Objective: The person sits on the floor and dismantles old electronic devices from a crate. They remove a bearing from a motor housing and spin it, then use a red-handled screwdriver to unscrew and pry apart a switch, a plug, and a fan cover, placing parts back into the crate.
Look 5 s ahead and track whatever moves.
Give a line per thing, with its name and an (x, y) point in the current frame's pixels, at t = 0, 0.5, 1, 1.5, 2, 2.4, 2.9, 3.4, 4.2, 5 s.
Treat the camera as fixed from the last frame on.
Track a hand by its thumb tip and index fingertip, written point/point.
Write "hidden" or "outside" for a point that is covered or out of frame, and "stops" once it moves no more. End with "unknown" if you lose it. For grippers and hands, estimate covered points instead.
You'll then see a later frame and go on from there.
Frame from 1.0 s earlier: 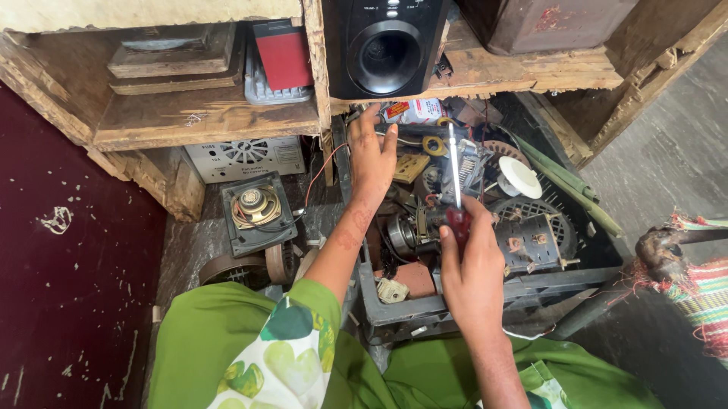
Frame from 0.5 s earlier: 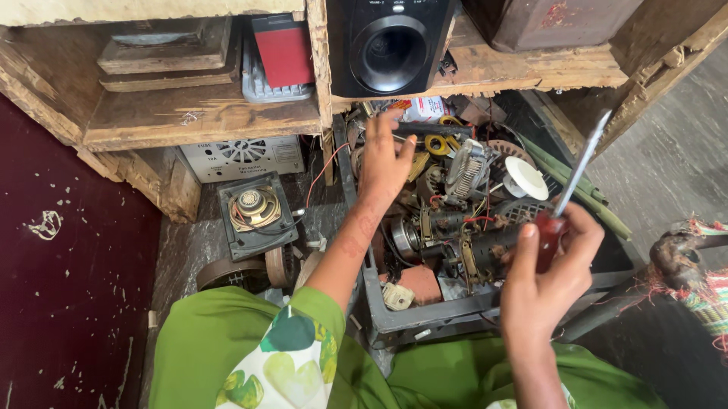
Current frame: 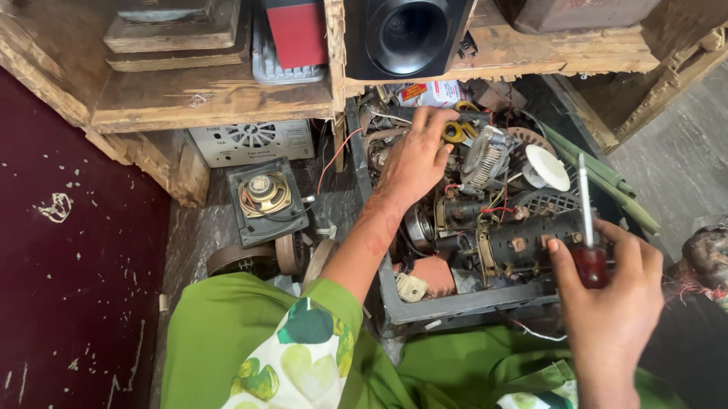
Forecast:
red-handled screwdriver: (588, 239) (598, 261) (507, 156) (587, 218) (598, 218) (617, 229) (632, 226) (629, 227) (634, 216) (561, 234)
round grey fan cover with grille: (546, 210) (546, 210) (546, 210) (546, 210) (546, 210) (546, 210) (574, 221) (587, 182) (571, 173) (451, 140)
black cylindrical motor assembly: (523, 245) (523, 245) (470, 211) (478, 197) (439, 167) (425, 169) (411, 172) (411, 172) (411, 172) hidden
left hand: (450, 147)/(454, 112) (455, 181)/(457, 153) (418, 147)/(403, 119) (493, 223)/(448, 118) (424, 174)/(367, 105) (490, 200)/(500, 135) (555, 272)/(616, 197) (595, 165)/(595, 109) (541, 138)/(556, 109) (417, 158)/(388, 125)
right hand: (561, 251)/(604, 231) (546, 268)/(598, 248) (458, 180)/(505, 110) (549, 196)/(569, 174) (592, 194)/(596, 176) (617, 215)/(617, 194) (640, 216)/(639, 195) (640, 215)/(639, 194) (645, 202)/(639, 185) (555, 214)/(582, 190)

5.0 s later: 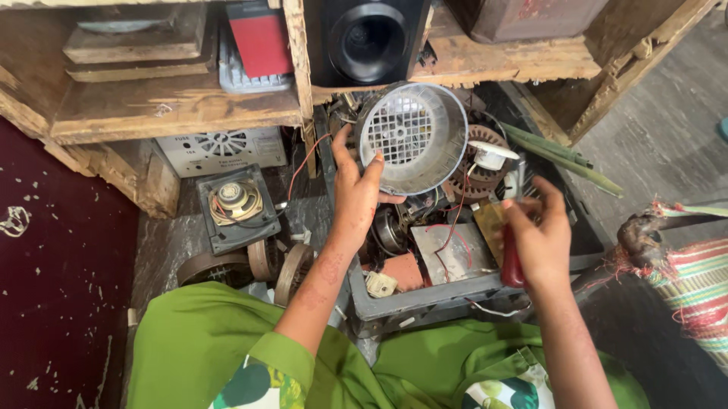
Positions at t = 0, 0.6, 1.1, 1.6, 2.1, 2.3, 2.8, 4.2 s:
red-handled screwdriver: (514, 222) (496, 226) (513, 209) (416, 190) (447, 218) (444, 221) (443, 221) (459, 214)
round grey fan cover with grille: (412, 139) (372, 117) (377, 114) (371, 114) (408, 140) (410, 145) (410, 145) (435, 104)
white plastic disc part: (493, 153) (493, 153) (493, 153) (446, 114) hidden hidden hidden hidden
left hand: (380, 156)/(352, 126) (353, 147)/(327, 128) (352, 144)/(326, 126) (348, 146)/(321, 129) (380, 160)/(349, 129) (383, 164)/(356, 131) (385, 167)/(356, 134) (397, 150)/(367, 114)
right hand: (507, 203)/(530, 181) (485, 205)/(502, 183) (501, 198)/(544, 166) (415, 217)/(425, 150) (430, 218)/(452, 183) (429, 226)/(452, 187) (429, 226)/(454, 188) (443, 220)/(466, 177)

